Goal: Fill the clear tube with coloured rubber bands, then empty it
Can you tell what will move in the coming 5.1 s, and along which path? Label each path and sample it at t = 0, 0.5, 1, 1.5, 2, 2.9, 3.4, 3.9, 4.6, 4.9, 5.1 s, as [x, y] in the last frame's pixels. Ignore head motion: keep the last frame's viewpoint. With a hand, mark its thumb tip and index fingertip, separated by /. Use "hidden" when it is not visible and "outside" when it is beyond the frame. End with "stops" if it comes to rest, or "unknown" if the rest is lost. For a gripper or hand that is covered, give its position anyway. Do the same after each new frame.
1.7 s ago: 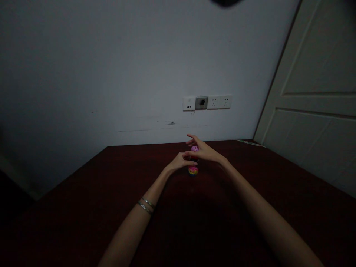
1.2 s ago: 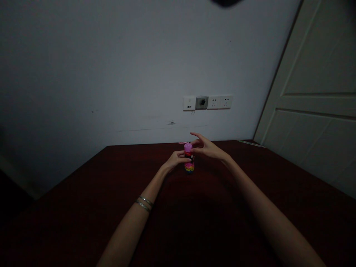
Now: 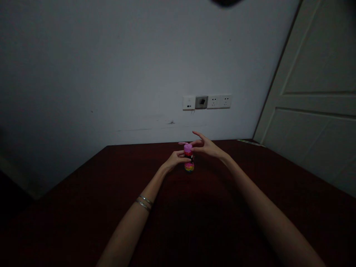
clear tube of coloured rubber bands: [189, 161] [190, 163] [188, 161] [189, 159] [184, 155] [207, 150] [239, 151] [242, 154] stops
pink lid with loop: [188, 148] [189, 149] [187, 147] [188, 145] [183, 143] [208, 140] [243, 141] [247, 144] [244, 142] stops
left hand: [191, 161]/[193, 154] [191, 164]/[194, 156] [191, 161]/[192, 153] [192, 159]/[192, 151] [186, 154]/[187, 149] [172, 156]/[175, 151] [170, 157]/[172, 153] stops
right hand: [192, 150]/[192, 132] [192, 152]/[190, 133] [188, 152]/[190, 133] [190, 148]/[191, 134] [190, 162]/[186, 155] [206, 156]/[206, 150] [237, 156]/[239, 152] [240, 158]/[241, 154] [242, 161]/[243, 152] [251, 153]/[251, 145] [238, 145]/[235, 139]

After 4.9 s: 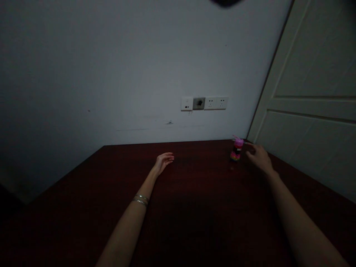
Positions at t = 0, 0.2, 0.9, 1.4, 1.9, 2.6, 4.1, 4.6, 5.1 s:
clear tube of coloured rubber bands: [236, 152] [236, 152] [236, 152] [236, 152] [236, 152] [236, 150] [152, 164] [155, 164] [156, 161]
pink lid with loop: [239, 142] [239, 142] [239, 142] [239, 142] [239, 142] [238, 142] [148, 154] [153, 152] [155, 148]
left hand: [170, 157]/[172, 154] [171, 158]/[172, 155] [177, 165]/[178, 160] [176, 165]/[177, 160] [176, 165]/[176, 160] [175, 164]/[176, 160] [150, 161]/[152, 153] [156, 158]/[154, 152] [161, 149]/[157, 147]
right hand: [246, 151]/[246, 144] [234, 144]/[231, 138] [183, 164]/[183, 159] [184, 165]/[183, 161] [206, 142]/[205, 133] [229, 149]/[237, 141] [145, 168]/[146, 160] [149, 164]/[151, 158] [152, 167]/[155, 159]

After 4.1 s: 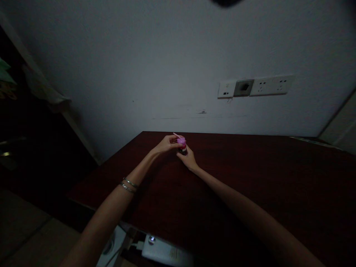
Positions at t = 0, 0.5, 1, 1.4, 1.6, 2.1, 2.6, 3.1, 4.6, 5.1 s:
clear tube of coloured rubber bands: [184, 150] [187, 150] [188, 147] [191, 145] stops
pink lid with loop: [181, 140] [186, 138] [188, 135] [191, 131] [192, 133] [192, 132] [190, 132] [190, 133] [192, 133] [185, 125]
left hand: [183, 146]/[185, 139] [189, 144]/[187, 138] [193, 136]/[189, 134] [195, 133]/[195, 130] [192, 135]/[192, 130] [193, 135]/[194, 131] [194, 136]/[192, 135] [190, 138]/[192, 132] [190, 135]/[193, 132] [184, 126]/[184, 124]
right hand: [177, 153]/[178, 145] [181, 150]/[183, 144] [184, 152]/[187, 145] [185, 149]/[191, 144] stops

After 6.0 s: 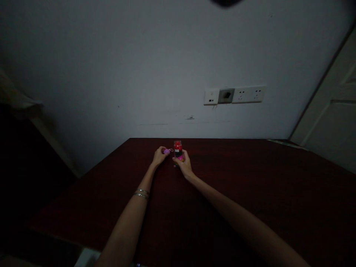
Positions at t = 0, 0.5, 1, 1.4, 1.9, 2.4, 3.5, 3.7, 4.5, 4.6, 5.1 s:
clear tube of coloured rubber bands: [179, 152] [178, 152] [178, 152] [177, 149] [177, 151] [180, 154] [180, 152] [180, 152] [182, 151] [182, 151] [172, 139]
bunch of red rubber bands: [178, 147] [177, 146] [178, 147] [176, 144] [167, 156] [172, 166] stops
left hand: [169, 153]/[167, 150] [169, 154]/[167, 152] [169, 157]/[166, 148] [163, 135]/[165, 130] [164, 147]/[165, 145] [160, 152]/[163, 150] [164, 154]/[167, 156] [164, 154]/[166, 155] [178, 152]/[181, 154] [180, 152]/[182, 154] [171, 138]/[174, 140]
right hand: [174, 158]/[178, 152] [174, 158]/[178, 152] [174, 159]/[178, 152] [174, 156]/[180, 149] [179, 155]/[178, 143] [180, 155]/[179, 143] [180, 151]/[179, 139] [180, 151]/[180, 138] [182, 146]/[184, 140] [181, 146]/[182, 139] [185, 146]/[180, 142]

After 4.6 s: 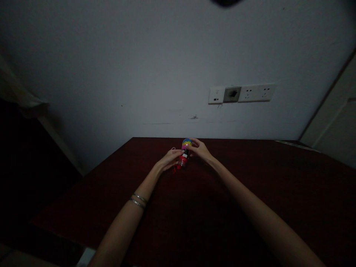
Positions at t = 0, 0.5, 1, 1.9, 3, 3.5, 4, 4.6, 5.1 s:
clear tube of coloured rubber bands: [185, 151] [175, 139] [177, 142] [179, 143] [175, 143] stops
left hand: [184, 152]/[185, 154] [174, 138]/[177, 140] [176, 139]/[179, 143] [180, 143]/[184, 146] [176, 143]/[177, 145] stops
right hand: [185, 146]/[186, 139] [189, 147]/[184, 142] [185, 149]/[183, 147] [187, 149]/[186, 149] [183, 164]/[181, 163] [185, 161]/[185, 161] [185, 159]/[179, 147] [180, 162]/[177, 150] [180, 163]/[181, 144]

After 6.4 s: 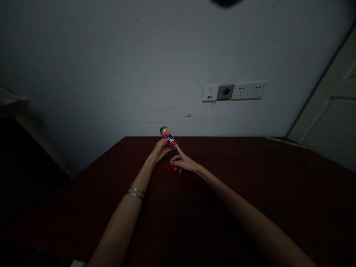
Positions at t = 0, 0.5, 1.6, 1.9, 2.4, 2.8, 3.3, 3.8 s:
left hand: [169, 139]/[172, 138] [167, 138]/[169, 138] [168, 140]/[170, 142] [166, 141]/[169, 142] [164, 140]/[167, 141] [164, 141]/[167, 142] [165, 141]/[168, 142] [162, 140]/[166, 142]
right hand: [172, 164]/[175, 144] [175, 165]/[171, 148] [178, 152]/[177, 153] [176, 154]/[171, 149] [173, 160]/[168, 144] [170, 163]/[166, 145] [168, 162]/[167, 144] [166, 163]/[162, 148]

